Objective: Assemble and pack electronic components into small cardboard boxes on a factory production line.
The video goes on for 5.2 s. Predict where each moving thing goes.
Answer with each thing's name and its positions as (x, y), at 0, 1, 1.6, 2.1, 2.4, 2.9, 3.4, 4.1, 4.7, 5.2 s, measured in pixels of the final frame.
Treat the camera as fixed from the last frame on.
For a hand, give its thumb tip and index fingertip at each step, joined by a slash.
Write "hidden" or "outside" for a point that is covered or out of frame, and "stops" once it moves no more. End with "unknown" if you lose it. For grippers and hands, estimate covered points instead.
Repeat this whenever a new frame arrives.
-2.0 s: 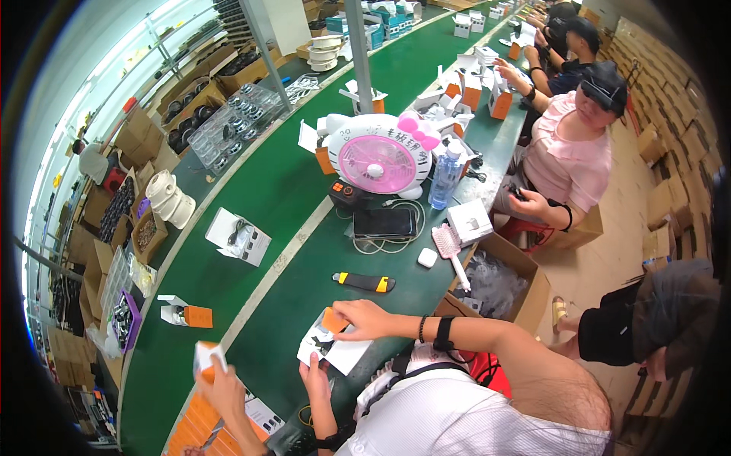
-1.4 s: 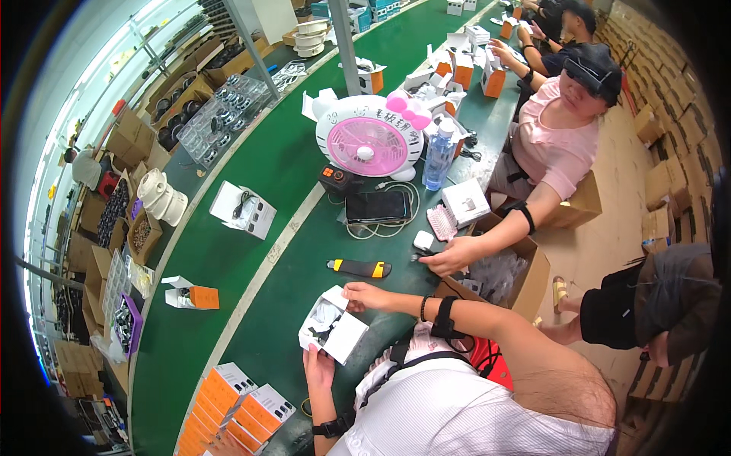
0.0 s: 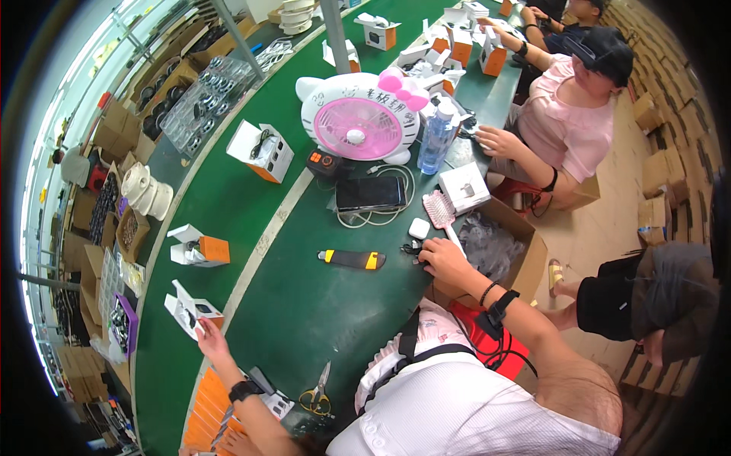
orange and white product box: (194, 312) (358, 104) stops
bundled black USB cable: (420, 253) (456, 196) (471, 138) (465, 137) (505, 137) (542, 139) (537, 134) (489, 134) (489, 161) (410, 225)
bundled black USB cable: (410, 247) (410, 247) (410, 247) (410, 247) (410, 247) (410, 247) (410, 247) (410, 247) (410, 247) (391, 232)
left hand: (195, 328)/(201, 320) (238, 341)/(243, 334) (277, 333)/(279, 325) (281, 334)/(281, 325) (282, 330)/(280, 321) (285, 320)/(287, 312) (317, 307)/(326, 310) (339, 308)/(349, 310) (340, 297)/(350, 302) (348, 299)/(356, 303)
right hand: (429, 268)/(424, 259) (455, 195)/(449, 196) (478, 131)/(473, 134) (467, 139)/(467, 139) (509, 132)/(503, 132) (550, 135)/(545, 130) (544, 132)/(539, 126) (496, 130)/(490, 126) (483, 162)/(476, 164) (407, 241)/(410, 231)

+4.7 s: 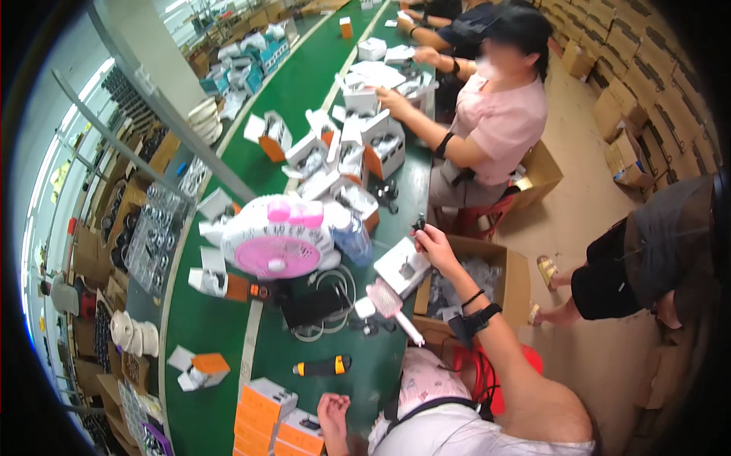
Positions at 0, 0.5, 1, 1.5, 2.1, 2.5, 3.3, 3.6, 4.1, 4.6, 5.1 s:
bundled black USB cable: (419, 231) (357, 326) (383, 293) (524, 231) (512, 252) (490, 278) (476, 254) (418, 216) (384, 251) (390, 256) (395, 261)
bundled black USB cable: (373, 326) (353, 326) (385, 296) (515, 240) (503, 266) (485, 287) (474, 269) (422, 218) (390, 251) (394, 257) (399, 266)
left hand: (324, 398)/(335, 400) (331, 400)/(340, 401) (324, 399)/(332, 397) (330, 394)/(339, 393) (334, 392)/(341, 392) (341, 384)/(344, 383) (344, 392)/(347, 392) (344, 394)/(347, 393) (346, 395)/(347, 393) (340, 406)/(339, 400) (342, 427)/(300, 437)
right hand: (415, 233)/(409, 236) (369, 332)/(368, 322) (385, 280)/(374, 295) (527, 220)/(512, 238) (527, 243)/(492, 260) (502, 277)/(469, 277) (486, 246)/(461, 274) (425, 217)/(420, 217) (394, 254)/(395, 242) (392, 290)/(391, 291) (308, 412)/(285, 407)

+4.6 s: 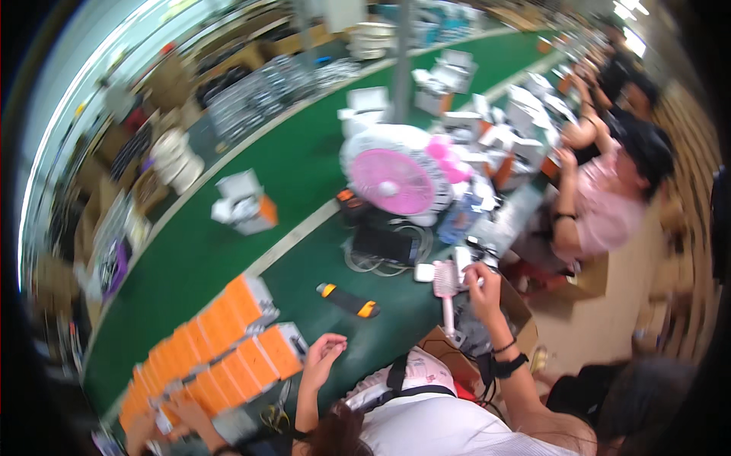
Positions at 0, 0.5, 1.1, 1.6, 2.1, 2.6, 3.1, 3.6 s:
orange and white product box: (284, 348) (284, 348) (301, 331) (334, 338) (339, 339) (346, 341) (347, 337) (276, 227)
left hand: (342, 345)/(344, 339) (322, 365)/(276, 350) (314, 338)/(270, 310) (340, 352)/(315, 325) (332, 350)/(317, 319) (322, 332)/(305, 318) (312, 335)/(322, 332) (309, 354)/(321, 356)
right hand: (468, 275)/(465, 275) (304, 332)/(287, 314) (369, 313)/(356, 303) (365, 336)/(342, 314) (371, 370)/(370, 360) (340, 321)/(350, 302) (366, 309)/(360, 312) (302, 228)/(291, 222)

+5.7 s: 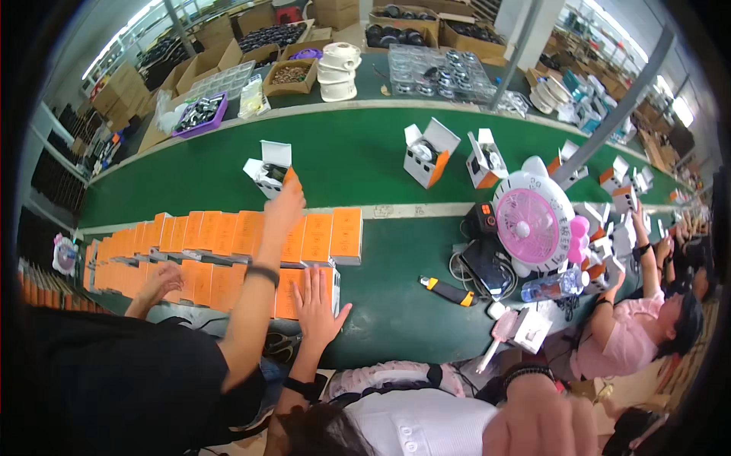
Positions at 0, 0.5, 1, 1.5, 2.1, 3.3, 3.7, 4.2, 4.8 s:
orange and white product box: (346, 234) (347, 229) (367, 241) (403, 290) (407, 292) (405, 292) (398, 290) (388, 293) (385, 301)
yellow and black utility knife: (448, 292) (448, 292) (439, 289) (450, 293) (472, 303) (465, 324) (465, 315) stops
left hand: (348, 303)/(323, 270) (363, 246)/(330, 222) (362, 267)/(365, 235) (395, 302)/(402, 265) (403, 306)/(401, 276) (398, 305)/(399, 277) (391, 308)/(378, 266) (397, 322)/(376, 274) (400, 321)/(382, 278)

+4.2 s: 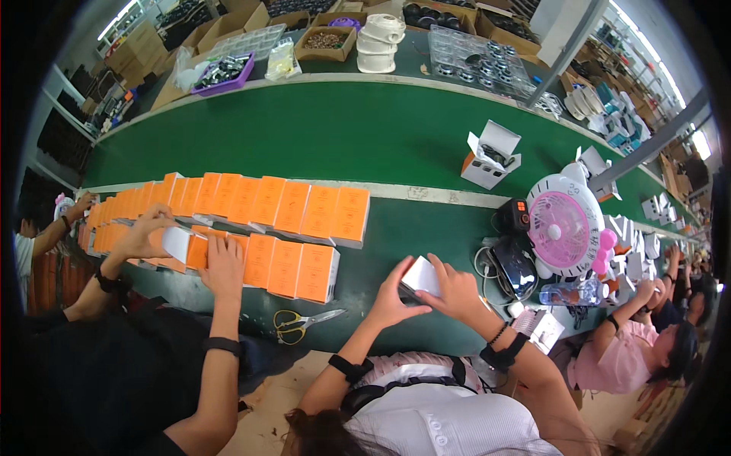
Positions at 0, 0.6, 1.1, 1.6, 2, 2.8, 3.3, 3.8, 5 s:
orange and white product box: (420, 279) (419, 288) (426, 288) (425, 293) (423, 296) (419, 305) (438, 310) (476, 331) (490, 323)
yellow and black utility knife: (493, 310) (493, 310) (493, 310) (488, 310) (492, 319) (481, 319) (497, 321) (517, 327) (510, 346)
left hand: (427, 311)/(410, 259) (430, 310)/(419, 264) (429, 309)/(419, 265) (415, 310)/(405, 273) (410, 311)/(414, 269) (398, 322)/(405, 283) (417, 326)/(421, 291) (454, 343)/(469, 312) (464, 327)/(488, 299)
right hand: (420, 296)/(433, 257) (414, 288)/(414, 266) (424, 279)/(425, 263) (488, 320)/(495, 301) (484, 319)/(490, 306) (483, 328)/(478, 315) (496, 341)/(491, 321) (518, 341)/(511, 335) (515, 356)/(518, 350)

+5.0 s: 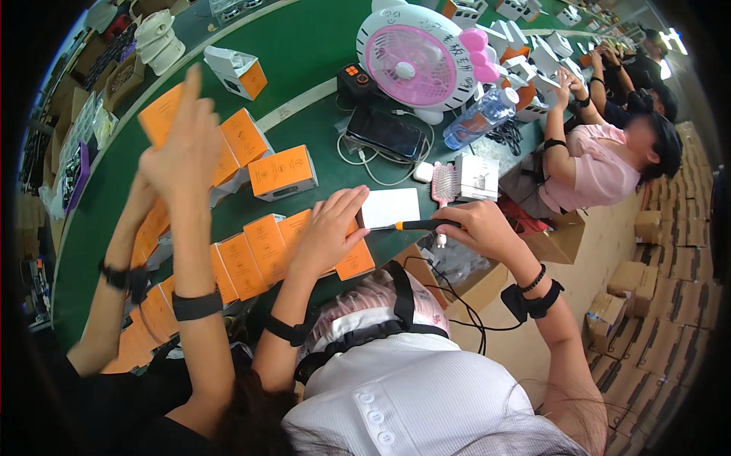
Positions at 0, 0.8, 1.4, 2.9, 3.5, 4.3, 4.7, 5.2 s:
orange and white product box: (389, 209) (390, 210) (389, 212) (383, 212) (399, 182) (387, 233) (383, 236) (373, 245)
orange and white product box: (282, 172) (282, 172) (282, 172) (282, 172) (282, 172) (282, 172) (286, 170) (272, 120)
yellow and black utility knife: (423, 225) (467, 210) (456, 200) (390, 174) stops
left hand: (364, 230)/(367, 187) (366, 233)/(367, 193) (380, 234)/(368, 197) (375, 261)/(351, 200) (353, 232)/(322, 177) (314, 190)/(282, 145) (329, 161)/(316, 140) (262, 99)/(243, 109)
right hand: (441, 231)/(443, 221) (476, 221)/(478, 213) (460, 208)/(460, 217) (398, 233)/(389, 191) (412, 206)/(423, 160) (408, 245)/(389, 214) (402, 247)/(387, 213) (396, 255)/(365, 225)

